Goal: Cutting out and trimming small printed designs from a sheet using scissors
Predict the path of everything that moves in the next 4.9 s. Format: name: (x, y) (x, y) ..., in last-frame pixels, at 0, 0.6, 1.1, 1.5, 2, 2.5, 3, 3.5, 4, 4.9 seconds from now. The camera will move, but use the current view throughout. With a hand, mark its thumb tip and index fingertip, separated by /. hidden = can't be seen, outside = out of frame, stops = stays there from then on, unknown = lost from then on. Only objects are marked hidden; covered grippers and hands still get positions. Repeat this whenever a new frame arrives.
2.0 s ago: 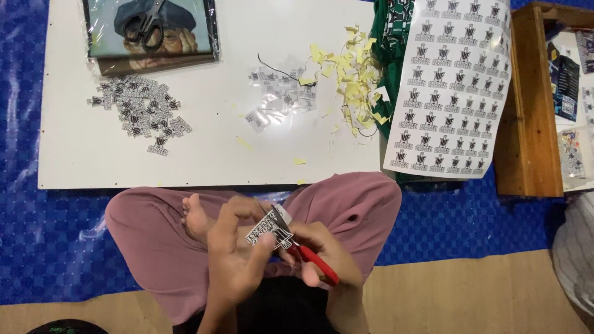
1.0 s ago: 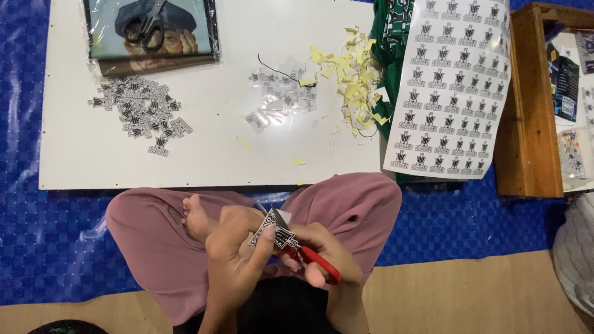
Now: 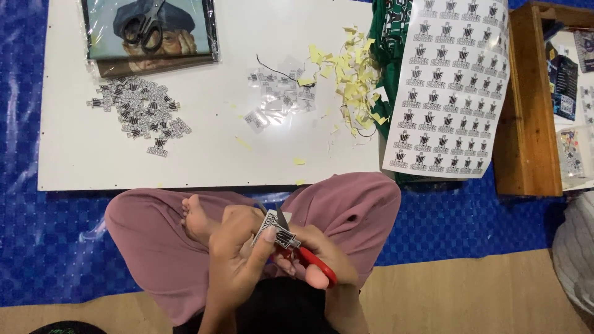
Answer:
red-handled scissors: (295, 249) (292, 247) (294, 250) (296, 255) (296, 257) (297, 257) (294, 252) (292, 246) (288, 238) (284, 242)
black-and-white logo sticker: (277, 232) (277, 231) (275, 234) (272, 241) (273, 243) (272, 242) (276, 234) (277, 229) (273, 221) (270, 221)
left hand: (274, 234)/(272, 242) (272, 233)/(273, 250) (271, 238)/(272, 256) (266, 244)/(264, 257) (267, 245)/(263, 261) (267, 244)/(263, 260) (273, 239)/(279, 251) (267, 227)/(265, 237) (266, 219)/(262, 231) (263, 220)/(260, 228)
right hand: (284, 265)/(272, 252) (319, 276)/(277, 259) (323, 280)/(277, 264) (329, 287)/(283, 267) (331, 285)/(278, 268) (331, 289)/(283, 268) (311, 280)/(275, 261) (302, 264)/(274, 252) (301, 259)/(270, 248) (296, 264)/(266, 247)

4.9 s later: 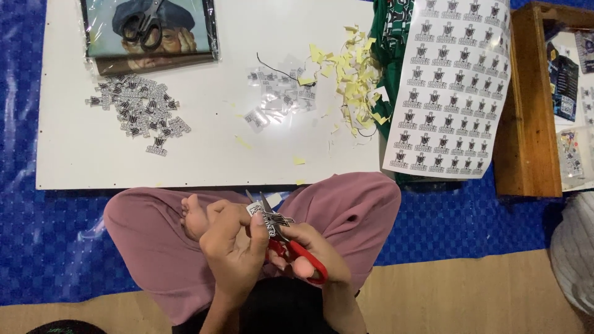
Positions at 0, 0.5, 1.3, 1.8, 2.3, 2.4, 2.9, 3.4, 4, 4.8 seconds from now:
red-handled scissors: (284, 240) (283, 240) (282, 242) (284, 242) (295, 218) (305, 214) (321, 209) (335, 201) (298, 217) (296, 235)
black-and-white logo sticker: (269, 220) (269, 219) (268, 220) (273, 223) (270, 213) (273, 210) (287, 229) (286, 205) (267, 205) (274, 221)
left hand: (262, 218)/(260, 227) (261, 218)/(256, 233) (260, 219)/(256, 231) (262, 222)/(260, 236) (257, 213)/(258, 221) (263, 211)/(261, 214) (283, 227)/(277, 228) (284, 208)/(281, 200) (266, 203)/(263, 203) (275, 219)/(272, 212)
right hand: (296, 263)/(265, 246) (294, 266)/(259, 241) (283, 260)/(265, 254) (277, 244)/(270, 257) (289, 231)/(272, 207) (301, 237)/(280, 196) (290, 225)/(302, 208) (310, 199)/(322, 188) (302, 253)/(277, 210) (309, 276)/(271, 233)

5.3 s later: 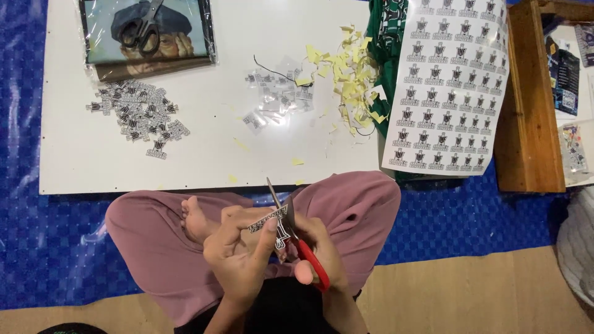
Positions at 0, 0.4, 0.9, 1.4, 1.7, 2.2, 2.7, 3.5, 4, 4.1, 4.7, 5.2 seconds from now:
red-handled scissors: (295, 238) (296, 237) (295, 242) (293, 246) stops
black-and-white logo sticker: (274, 225) (274, 226) (276, 227) (280, 230) (284, 231) (286, 232) (278, 232) (268, 233) (261, 231) (257, 230) (265, 232) (266, 232)
left hand: (276, 223)/(272, 217) (276, 224)/(273, 217) (276, 227)/(272, 220) (280, 232)/(275, 233) (283, 233)/(277, 242) (282, 233)/(276, 241) (276, 236)/(269, 234) (269, 234)/(262, 232) (261, 230)/(259, 226) (260, 228)/(258, 223) (267, 231)/(263, 226) (267, 234)/(263, 234)
right hand: (307, 279)/(273, 237) (306, 274)/(272, 237) (285, 257)/(271, 238) (279, 248)/(273, 230) (282, 247)/(281, 244) (289, 263)/(278, 243) (290, 268)/(265, 235) (289, 275)/(266, 248) (275, 272)/(263, 249) (275, 271)/(263, 249) (291, 275)/(267, 245) (300, 284)/(266, 246)

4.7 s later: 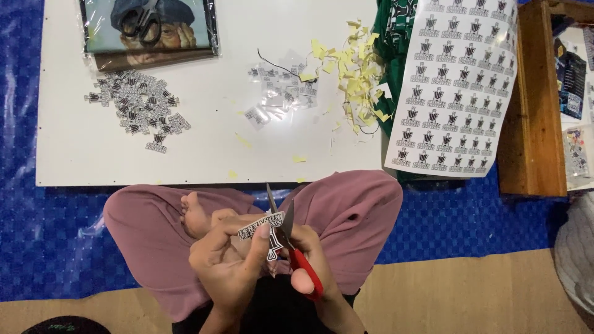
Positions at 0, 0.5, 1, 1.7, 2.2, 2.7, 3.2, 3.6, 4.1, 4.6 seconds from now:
left hand: (267, 230)/(264, 225) (268, 233)/(263, 232) (267, 231)/(262, 227) (267, 231)/(261, 229) (270, 233)/(263, 233) (270, 235)/(262, 237) (278, 237)/(271, 240) (281, 239)/(273, 241) (265, 235)/(263, 234) (269, 238)/(264, 240)
right hand: (292, 276)/(267, 243) (302, 285)/(266, 245) (305, 286)/(264, 245) (303, 280)/(266, 250) (276, 255)/(269, 240) (278, 260)/(266, 245) (280, 259)/(267, 245) (278, 255)/(278, 250) (300, 284)/(269, 251) (281, 263)/(268, 248)

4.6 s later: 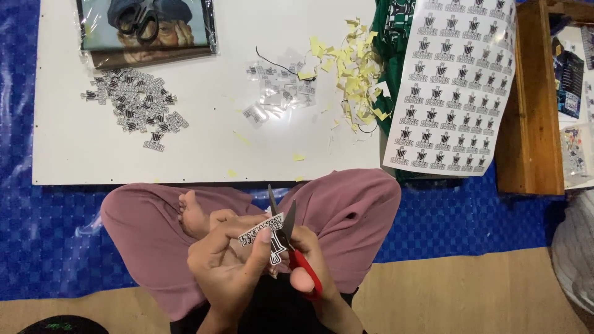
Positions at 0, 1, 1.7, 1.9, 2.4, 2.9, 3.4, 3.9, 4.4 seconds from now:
red-handled scissors: (291, 248) (288, 249) (282, 253) (281, 253) (287, 215) (282, 226) (286, 234) stops
black-and-white logo sticker: (266, 235) (262, 238) (246, 241) (245, 241) (268, 192) (251, 204) (254, 212) stops
left hand: (269, 237)/(263, 239) (264, 240)/(257, 240) (250, 239)/(240, 242) (247, 238)/(240, 241) (287, 238)/(267, 185) (266, 203)/(272, 198) (268, 214)/(273, 214) (269, 219)/(273, 220) (269, 219)/(275, 216)
right hand: (281, 262)/(267, 247) (304, 287)/(263, 250) (298, 288)/(266, 260) (298, 288)/(267, 260) (290, 239)/(270, 216) (294, 259)/(259, 224) (301, 268)/(262, 235) (296, 270)/(270, 243) (304, 273)/(271, 243)

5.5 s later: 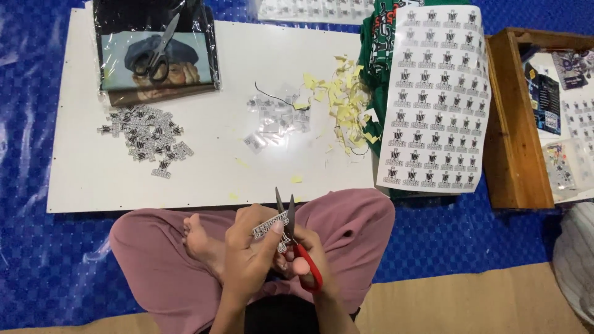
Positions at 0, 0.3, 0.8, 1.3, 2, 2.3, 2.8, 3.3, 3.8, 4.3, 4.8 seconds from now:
red-handled scissors: (294, 243) (294, 246) (295, 250) (295, 252) (293, 255) (292, 255) (292, 255) (292, 256) stops
black-and-white logo sticker: (273, 230) (277, 236) (280, 238) (281, 240) (278, 245) (275, 246) (272, 246) (271, 247) (267, 251) (262, 253) (262, 254)
left hand: (280, 228)/(285, 224) (282, 232)/(289, 231) (284, 234)/(291, 235) (283, 237)/(289, 245) (281, 240)/(291, 242) (279, 240)/(288, 242) (276, 241)/(283, 249) (276, 243)/(283, 251) (273, 246)/(278, 257) (272, 244)/(273, 260) (272, 245)/(272, 262)
right hand: (299, 264)/(269, 240) (304, 273)/(273, 245) (303, 276)/(277, 249) (287, 260)/(277, 252) (300, 284)/(275, 256) (303, 285)/(273, 252) (292, 278)/(273, 257) (289, 276)/(269, 252) (281, 276)/(268, 258) (277, 263)/(266, 257) (301, 286)/(269, 262)

